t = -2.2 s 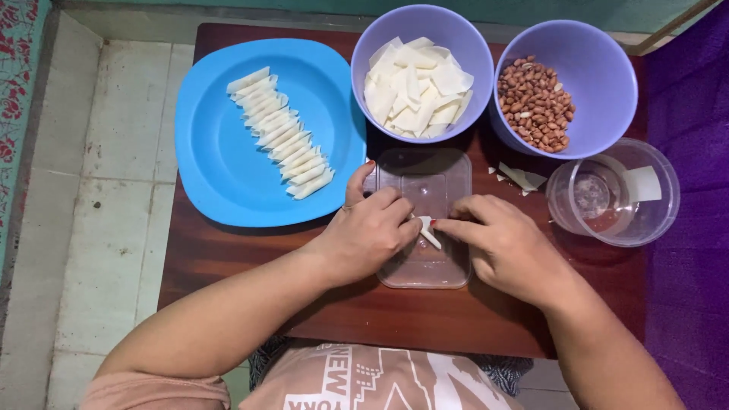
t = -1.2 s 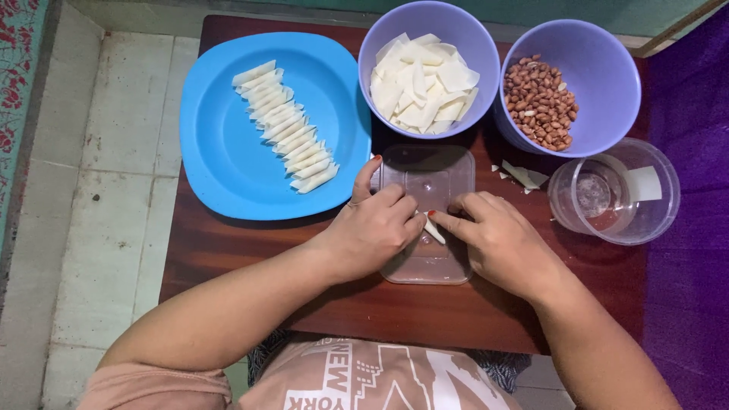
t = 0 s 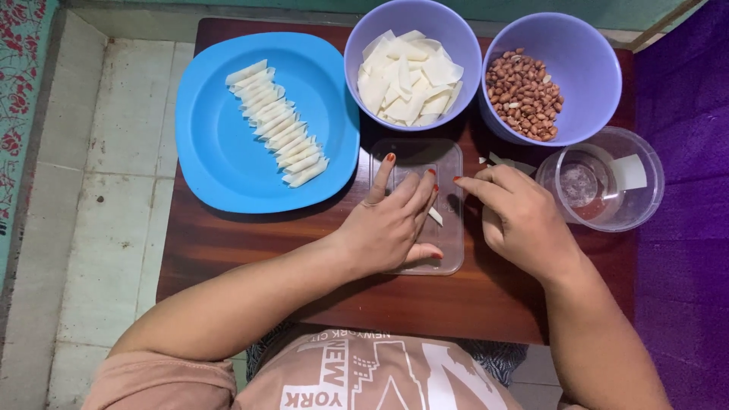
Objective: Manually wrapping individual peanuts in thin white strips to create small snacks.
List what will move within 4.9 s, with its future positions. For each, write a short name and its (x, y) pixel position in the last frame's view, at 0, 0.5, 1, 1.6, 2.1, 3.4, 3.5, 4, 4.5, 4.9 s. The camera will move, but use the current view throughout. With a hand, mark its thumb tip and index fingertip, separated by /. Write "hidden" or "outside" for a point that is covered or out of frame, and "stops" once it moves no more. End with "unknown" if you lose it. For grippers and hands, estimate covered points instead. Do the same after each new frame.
rolled white peanut wrapper: (434, 214) (440, 210) (435, 207) (442, 202) (435, 209) (253, 61) (253, 64) (254, 62) (240, 69) (240, 69)
left hand: (444, 254)/(430, 185) (446, 243)/(441, 177) (427, 219)/(438, 169) (430, 201)/(436, 190) (415, 206)/(423, 206) (251, 68)/(251, 65) (247, 64)/(249, 62) (252, 78)/(256, 72) (367, 77)/(375, 68) (405, 59)/(404, 66)
right hand: (493, 187)/(457, 183) (495, 188)/(459, 181) (493, 187)/(462, 181) (490, 185)/(463, 178) (491, 182)/(463, 178) (489, 202)/(460, 188) (489, 203)/(461, 188) (483, 206)/(455, 190) (452, 212)/(463, 210) (452, 210)/(453, 203)

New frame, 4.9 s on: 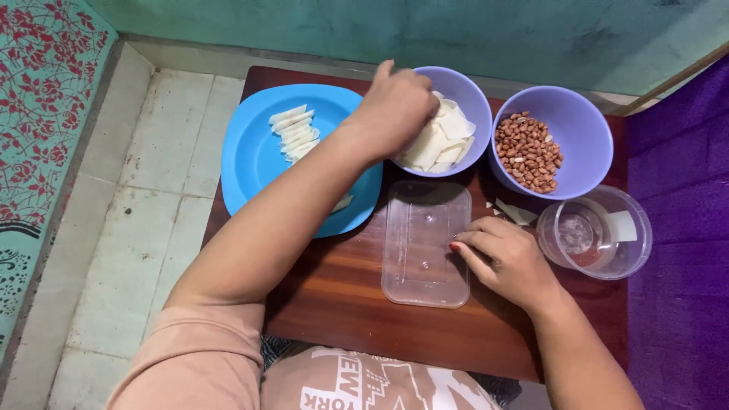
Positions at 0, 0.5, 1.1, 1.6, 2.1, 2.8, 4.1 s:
thin white wrapper strip: hidden hidden hidden (445, 226) (427, 227) (430, 233) (425, 240)
left hand: (425, 115)/(423, 120) (424, 99)/(421, 105) (420, 123)/(416, 123) (433, 222)/(431, 205) (422, 237)/(421, 217) (414, 244)/(425, 234) (422, 257)/(418, 246)
right hand: (458, 246)/(459, 239) (461, 243)/(461, 238) (463, 243)/(464, 238) (459, 260)/(463, 215) (450, 233)/(445, 216) (453, 229)/(443, 219) (439, 239)/(436, 232)

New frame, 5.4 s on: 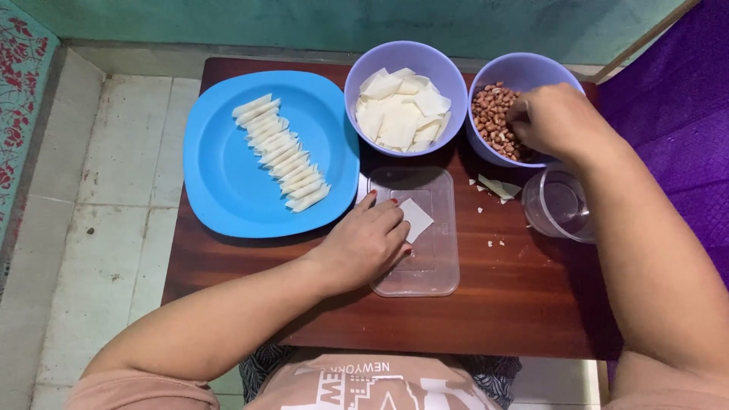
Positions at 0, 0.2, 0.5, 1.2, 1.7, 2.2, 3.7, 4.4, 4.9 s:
left hand: (409, 248)/(403, 229) (411, 248)/(403, 228) (410, 247)/(404, 227) (411, 242)/(414, 215) (409, 240)/(407, 224) (407, 238)/(407, 225) (409, 235)/(410, 224) (410, 231)/(409, 223) (415, 233)/(415, 227)
right hand: (526, 130)/(513, 118) (528, 131)/(516, 115) (528, 132)/(515, 119) (438, 233)/(423, 229) (425, 226)/(415, 228) (420, 229)/(414, 229) (419, 228)/(418, 226) (425, 229)/(419, 226) (424, 231)/(421, 228)

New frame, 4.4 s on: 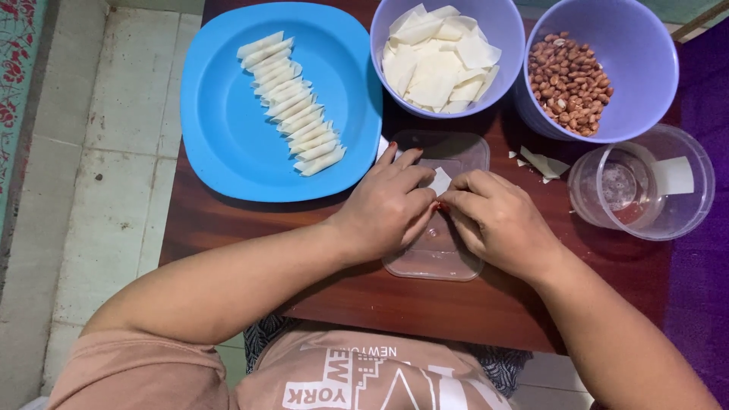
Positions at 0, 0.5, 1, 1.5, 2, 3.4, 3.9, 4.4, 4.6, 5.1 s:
thin white wrapper strip: (440, 184) (442, 184) (440, 186) (440, 188) (436, 187) (440, 191) (443, 198) (441, 193) (441, 193) (446, 200)
right hand: (451, 202)/(445, 199) (450, 205)/(446, 201) (451, 206)/(447, 200) (456, 209)/(447, 202) (448, 210)/(448, 203) (472, 191)/(445, 185) (462, 205)/(449, 195) (450, 210)/(451, 202) (450, 210)/(451, 203) (471, 202)/(444, 188)

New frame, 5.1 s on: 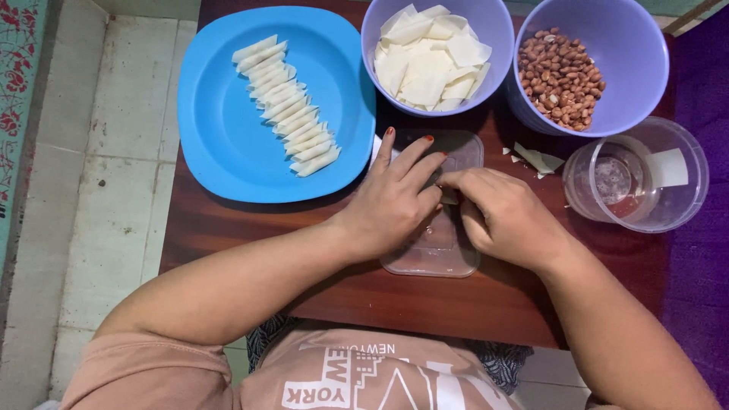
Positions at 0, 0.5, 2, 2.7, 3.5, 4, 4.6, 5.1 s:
left hand: (440, 197)/(434, 186) (437, 204)/(433, 186) (438, 194)/(435, 183) (436, 197)/(435, 187) (441, 199)/(438, 188) (442, 198)/(437, 185) (440, 197)/(435, 187) (443, 212)/(441, 200)
right hand: (468, 197)/(442, 184) (466, 199)/(438, 177) (472, 190)/(441, 174) (449, 205)/(448, 195) (449, 202)/(450, 192) (449, 200)/(449, 190) (451, 202)/(446, 190) (453, 214)/(447, 210)

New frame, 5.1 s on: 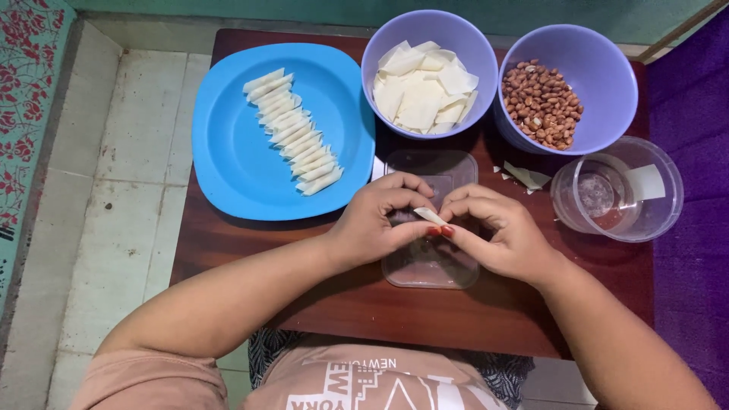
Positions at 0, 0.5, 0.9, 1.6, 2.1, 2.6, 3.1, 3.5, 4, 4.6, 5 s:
thin white wrapper strip: (429, 216) (435, 219) (401, 167) (317, 105) (273, 73) stops
left hand: (436, 229)/(434, 218) (439, 236)/(438, 222) (393, 180)/(402, 168) (258, 97)/(259, 89) (265, 96)/(269, 101) (270, 92)/(272, 93) (267, 91)/(268, 95) (268, 93)/(270, 95) (268, 92)/(270, 94) (268, 92)/(270, 95) (268, 98)/(269, 100)
right hand: (445, 230)/(440, 227) (445, 229)/(436, 234) (460, 216)/(449, 202) (453, 216)/(444, 203) (453, 217)/(444, 203) (451, 219)/(443, 210) stops

